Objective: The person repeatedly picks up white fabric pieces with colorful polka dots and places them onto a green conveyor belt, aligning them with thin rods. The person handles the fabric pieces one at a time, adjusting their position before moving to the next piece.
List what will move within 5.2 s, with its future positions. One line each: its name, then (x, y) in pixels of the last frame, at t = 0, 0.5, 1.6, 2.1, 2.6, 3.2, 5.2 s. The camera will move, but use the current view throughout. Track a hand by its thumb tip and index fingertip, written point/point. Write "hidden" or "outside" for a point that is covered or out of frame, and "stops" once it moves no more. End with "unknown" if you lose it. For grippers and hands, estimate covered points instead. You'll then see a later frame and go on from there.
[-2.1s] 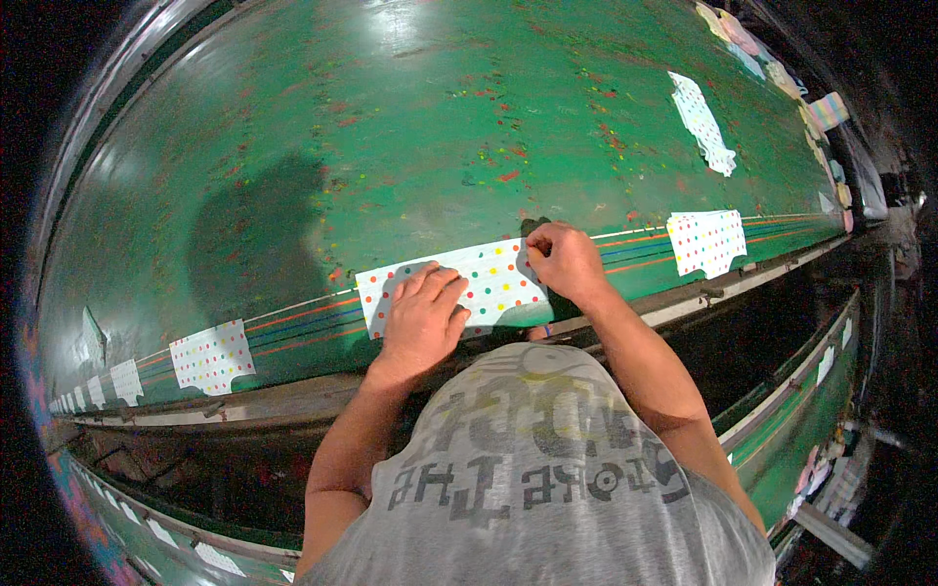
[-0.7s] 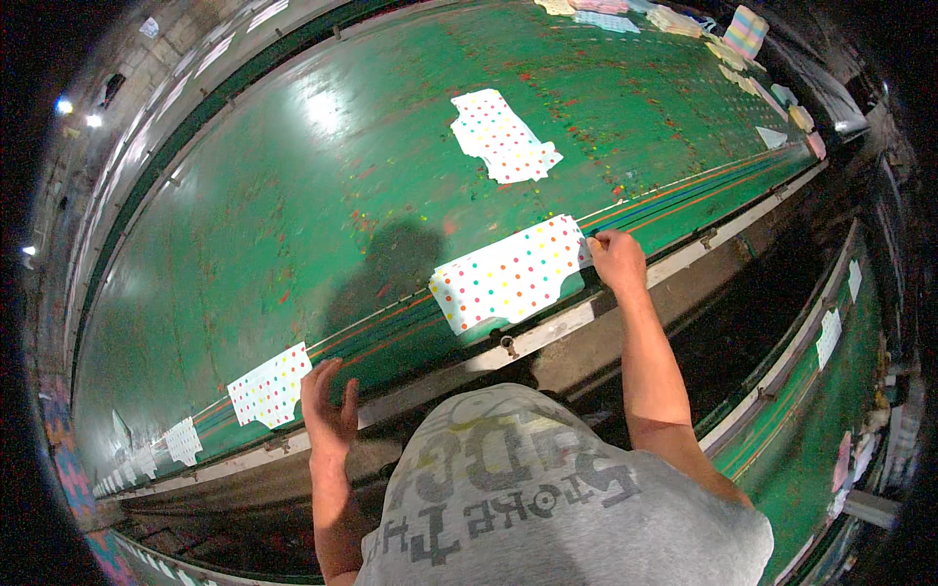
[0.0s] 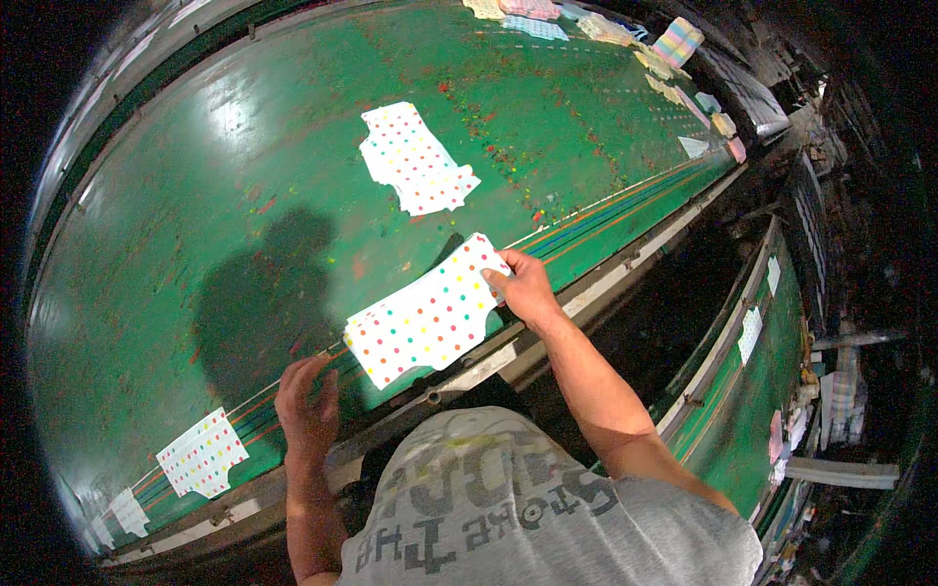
stack of white polka-dot fabric pieces: (427, 314) (575, 220) (566, 224) (583, 218) stops
white polka-dot fabric piece: hidden hidden hidden (603, 231) (493, 301) (403, 335) (392, 360)
left hand: (328, 375)/(324, 359) (436, 308)/(442, 287) (547, 277)/(547, 248) (566, 264)/(563, 246) (425, 344)/(409, 328) (328, 357)/(309, 346) (314, 367)/(293, 357)
right hand: (483, 272)/(484, 266) (606, 201)/(608, 192) (598, 193)/(600, 194) (644, 201)/(634, 188) (554, 255)/(539, 240) (453, 279)/(451, 265) (467, 329)/(467, 324)

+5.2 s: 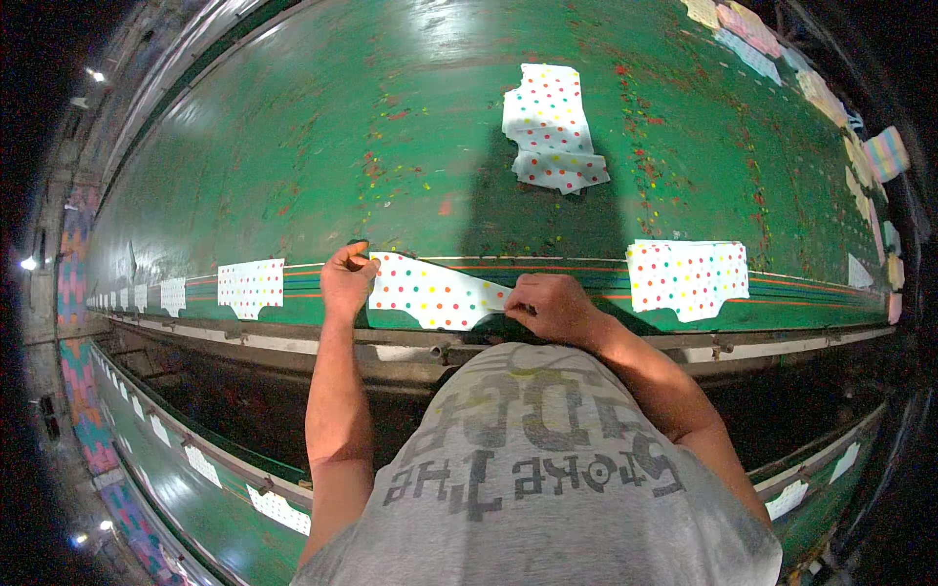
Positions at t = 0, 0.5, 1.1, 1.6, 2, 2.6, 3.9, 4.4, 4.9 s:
white polka-dot fabric piece: (437, 294) (448, 279) (448, 278) (449, 277) (443, 283) (449, 278) stops
right hand: (512, 309)/(515, 304) (519, 265)/(522, 260) (519, 251)/(522, 249) (520, 249)/(525, 246) (517, 280)/(521, 277) (521, 252)/(526, 245) (526, 249)/(533, 241) stops

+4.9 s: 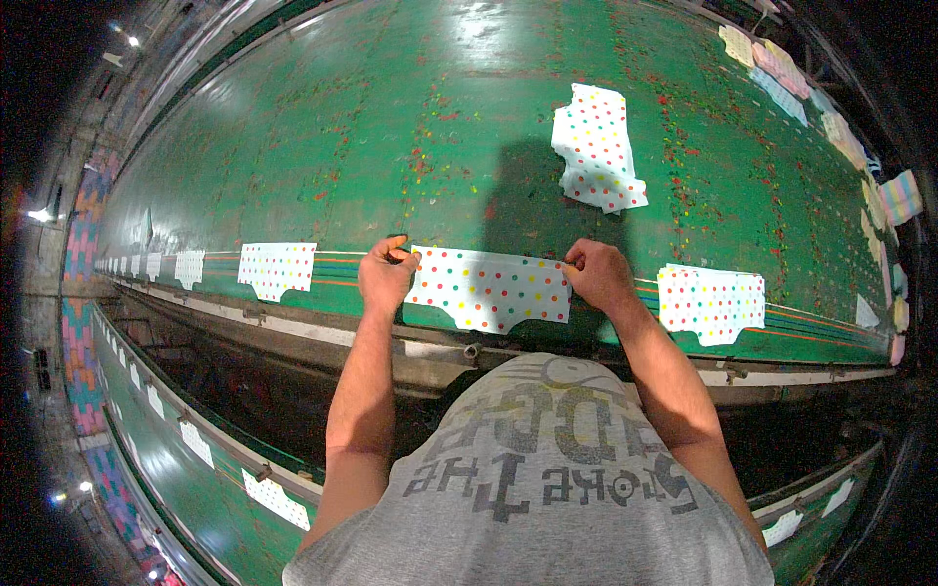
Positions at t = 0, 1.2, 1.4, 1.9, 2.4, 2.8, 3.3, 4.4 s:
stack of white polka-dot fabric pieces: (711, 302) (711, 302) (711, 302) (711, 302) (711, 302) (711, 302) (692, 296) (728, 330)
left hand: (416, 257)/(402, 241) (485, 294)/(487, 266) (486, 295)/(488, 265) (491, 297)/(496, 259) (575, 325)/(576, 275) (576, 303)/(570, 252) (653, 321)/(663, 286) (681, 300)/(697, 282)
right hand: (565, 269)/(572, 262) (567, 270)/(575, 264) (572, 271)/(575, 263) (607, 331)/(609, 319) (655, 344)/(658, 331) (747, 347)/(750, 341) (737, 283)/(744, 269) (757, 349)/(762, 338)

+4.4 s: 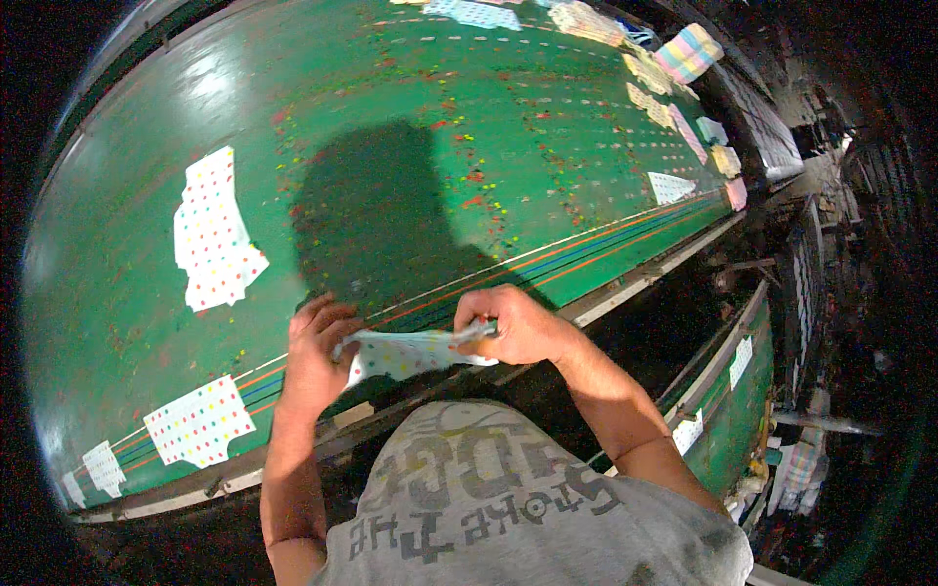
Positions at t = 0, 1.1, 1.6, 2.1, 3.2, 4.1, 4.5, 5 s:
stack of white polka-dot fabric pieces: (413, 352) (592, 248) (586, 247) (589, 249) (600, 246) stops
white polka-dot fabric piece: hidden hidden hidden hidden (532, 300) (433, 313) (443, 330) (439, 322)
left hand: (348, 344)/(352, 316) (570, 286)/(578, 268) (563, 282)/(567, 265) (564, 285)/(569, 267) (478, 326)/(470, 310) (355, 326)/(331, 313) (377, 359)/(363, 336) (361, 339)/(341, 321)
right hand: (465, 353)/(465, 337) (620, 226)/(623, 222) (616, 225)/(619, 225) (622, 220)/(624, 219) (596, 265)/(597, 260) (487, 266)/(485, 260) (518, 298)/(511, 297) (499, 275)/(498, 271)

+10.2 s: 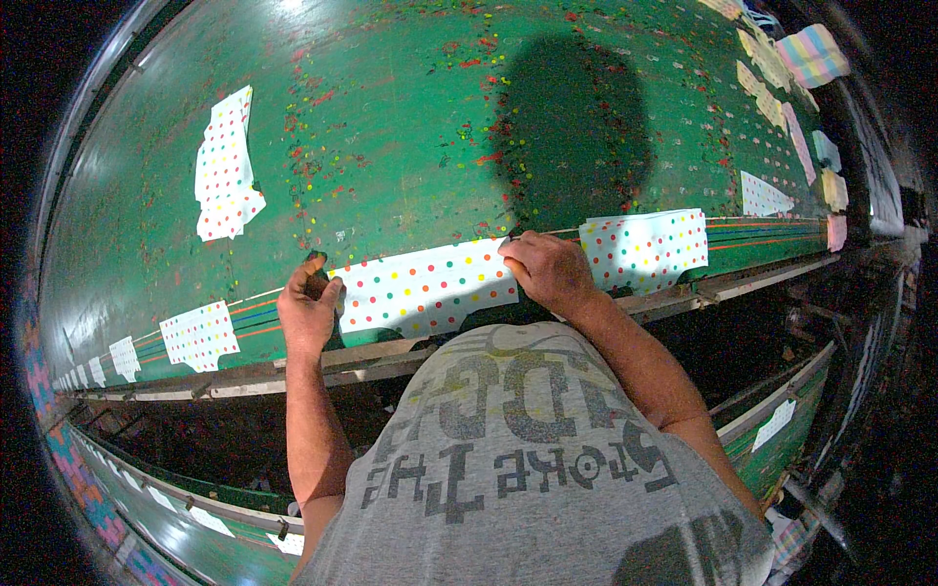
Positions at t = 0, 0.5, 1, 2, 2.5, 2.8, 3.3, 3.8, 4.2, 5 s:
left hand: (335, 283)/(321, 260) (334, 283)/(321, 262) (335, 282)/(321, 260) (356, 305)/(348, 284) (343, 279)/(330, 263) (344, 281)/(326, 261) (334, 282)/(322, 262) (370, 294)/(361, 260) (349, 293)/(333, 264) (410, 302)/(414, 282)
right hand: (509, 262)/(507, 253) (509, 259)/(506, 247) (508, 257)/(504, 243) (515, 257)/(507, 239) (515, 256)/(509, 239) (515, 258)/(508, 240) (515, 257)/(508, 239) (513, 258)/(509, 238) (516, 252)/(513, 237) (623, 236)/(623, 223)

